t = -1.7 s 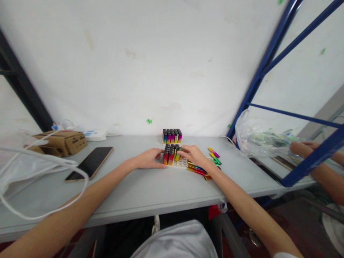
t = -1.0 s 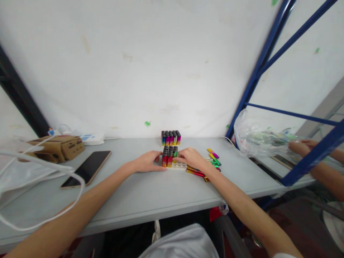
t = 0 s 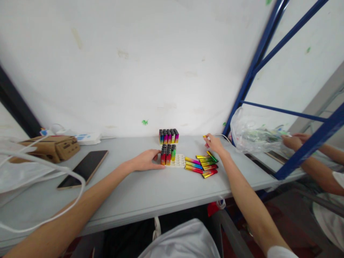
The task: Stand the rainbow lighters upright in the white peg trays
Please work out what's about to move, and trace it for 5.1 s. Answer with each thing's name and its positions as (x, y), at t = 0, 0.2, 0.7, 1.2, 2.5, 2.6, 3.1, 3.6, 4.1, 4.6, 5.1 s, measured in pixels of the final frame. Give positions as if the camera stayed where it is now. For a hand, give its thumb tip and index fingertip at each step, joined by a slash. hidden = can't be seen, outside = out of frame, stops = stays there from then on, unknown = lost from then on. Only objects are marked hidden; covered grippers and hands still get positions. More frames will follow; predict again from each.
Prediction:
purple and gold lighter: (206, 139) (202, 137) (192, 141) (190, 143) (176, 155) stops
red and gold lighter: (194, 169) (194, 169) (194, 169) (194, 169) (194, 169) (194, 169) (194, 169) (196, 162) (188, 138) (186, 148) (183, 160)
right hand: (204, 139)/(204, 139) (202, 134)/(201, 138) (191, 135)/(188, 141) (185, 141)/(190, 149) (171, 159)/(178, 161) (170, 159)/(178, 160) (196, 168)/(195, 166) (199, 163)/(198, 161) (185, 131)/(184, 134) (184, 138)/(187, 150) (178, 152)/(181, 155)

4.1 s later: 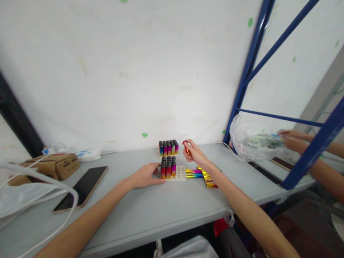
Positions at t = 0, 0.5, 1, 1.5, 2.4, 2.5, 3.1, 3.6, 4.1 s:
red and gold lighter: (187, 150) (187, 160) (184, 173) (174, 172) stops
purple and gold lighter: (193, 171) (193, 171) (193, 171) (193, 171) (193, 171) (193, 171) (192, 156) (194, 150) (193, 153)
right hand: (184, 143)/(183, 146) (183, 150)/(187, 162) (178, 165)/(181, 168) (171, 172)/(178, 171) (190, 161)/(192, 163) (191, 167)/(193, 167) (192, 154)/(193, 155) (200, 142)/(198, 144) (191, 145)/(193, 154)

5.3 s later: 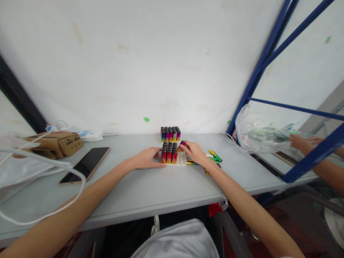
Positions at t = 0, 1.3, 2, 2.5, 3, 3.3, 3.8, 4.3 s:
blue and gold lighter: (193, 163) (193, 163) (195, 135) (193, 136) (193, 141) (190, 138) (180, 149) (179, 149)
right hand: (180, 145)/(182, 150) (189, 151)/(187, 151) (196, 133)/(194, 133) (191, 131)/(188, 133) (186, 138)/(190, 147) (185, 137)/(187, 142) (180, 148)/(184, 152) (184, 146)/(189, 151)

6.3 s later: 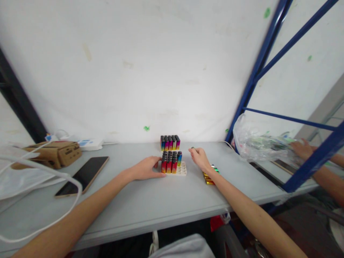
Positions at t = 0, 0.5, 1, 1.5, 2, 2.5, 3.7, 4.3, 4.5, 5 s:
green and gold lighter: (193, 150) (187, 154) (181, 163) (180, 160) (180, 160) (180, 160) (180, 160) (180, 160) hidden hidden
green and gold lighter: (206, 165) (206, 165) (206, 165) (206, 165) (204, 161) (199, 139) (187, 159) (181, 164) stops
red and gold lighter: (210, 181) (210, 181) (210, 181) (210, 181) (210, 181) (210, 181) (210, 181) (210, 181) (210, 181) (213, 174)
right hand: (188, 148)/(194, 157) (182, 153)/(187, 159) (178, 162)/(184, 167) (209, 163)/(209, 162) (209, 168)/(209, 166) (198, 134)/(196, 136) (183, 155)/(191, 161) (177, 167)/(188, 169) (188, 162)/(195, 168) (217, 181)/(212, 178)

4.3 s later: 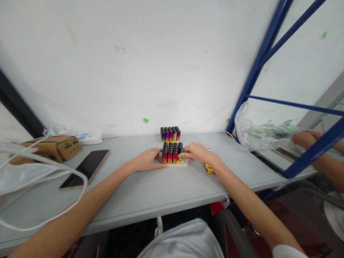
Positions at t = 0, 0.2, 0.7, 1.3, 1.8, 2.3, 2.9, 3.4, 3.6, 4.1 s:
red and gold lighter: (214, 168) (214, 168) (213, 163) (199, 150) (193, 140) (191, 144) (185, 141) (182, 155) (181, 157) (180, 158)
right hand: (177, 158)/(188, 160) (189, 153)/(195, 158) (217, 170)/(213, 168) (201, 146)/(201, 149) (191, 132)/(191, 139) (188, 137)/(193, 147) (185, 141)/(184, 146) (180, 153)/(184, 150) (181, 157)/(187, 153) (182, 152)/(190, 156)

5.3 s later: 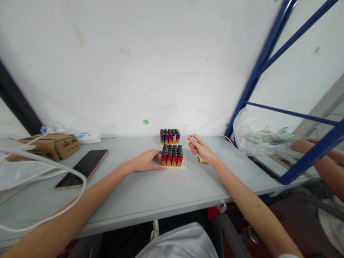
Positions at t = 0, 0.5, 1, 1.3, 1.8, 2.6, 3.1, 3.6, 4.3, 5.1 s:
silver and gold lighter: (192, 140) (187, 146) (183, 153) (182, 154) (182, 154) (181, 155) (182, 155) (182, 154) (182, 150) hidden
green and gold lighter: (211, 159) (211, 159) (211, 159) (209, 158) (205, 157) (193, 140) (192, 142) (193, 144) (184, 156) (183, 156)
red and gold lighter: (203, 161) (203, 161) (203, 161) (203, 161) (203, 161) (203, 161) (203, 161) hidden hidden (209, 157)
right hand: (189, 138)/(189, 141) (182, 145)/(188, 153) (181, 150)/(186, 155) (180, 155)/(184, 158) (209, 159)/(209, 158) (195, 136)/(194, 138) (186, 141)/(191, 150) (189, 144)/(188, 149) (180, 158)/(185, 161) (208, 159)/(206, 159)

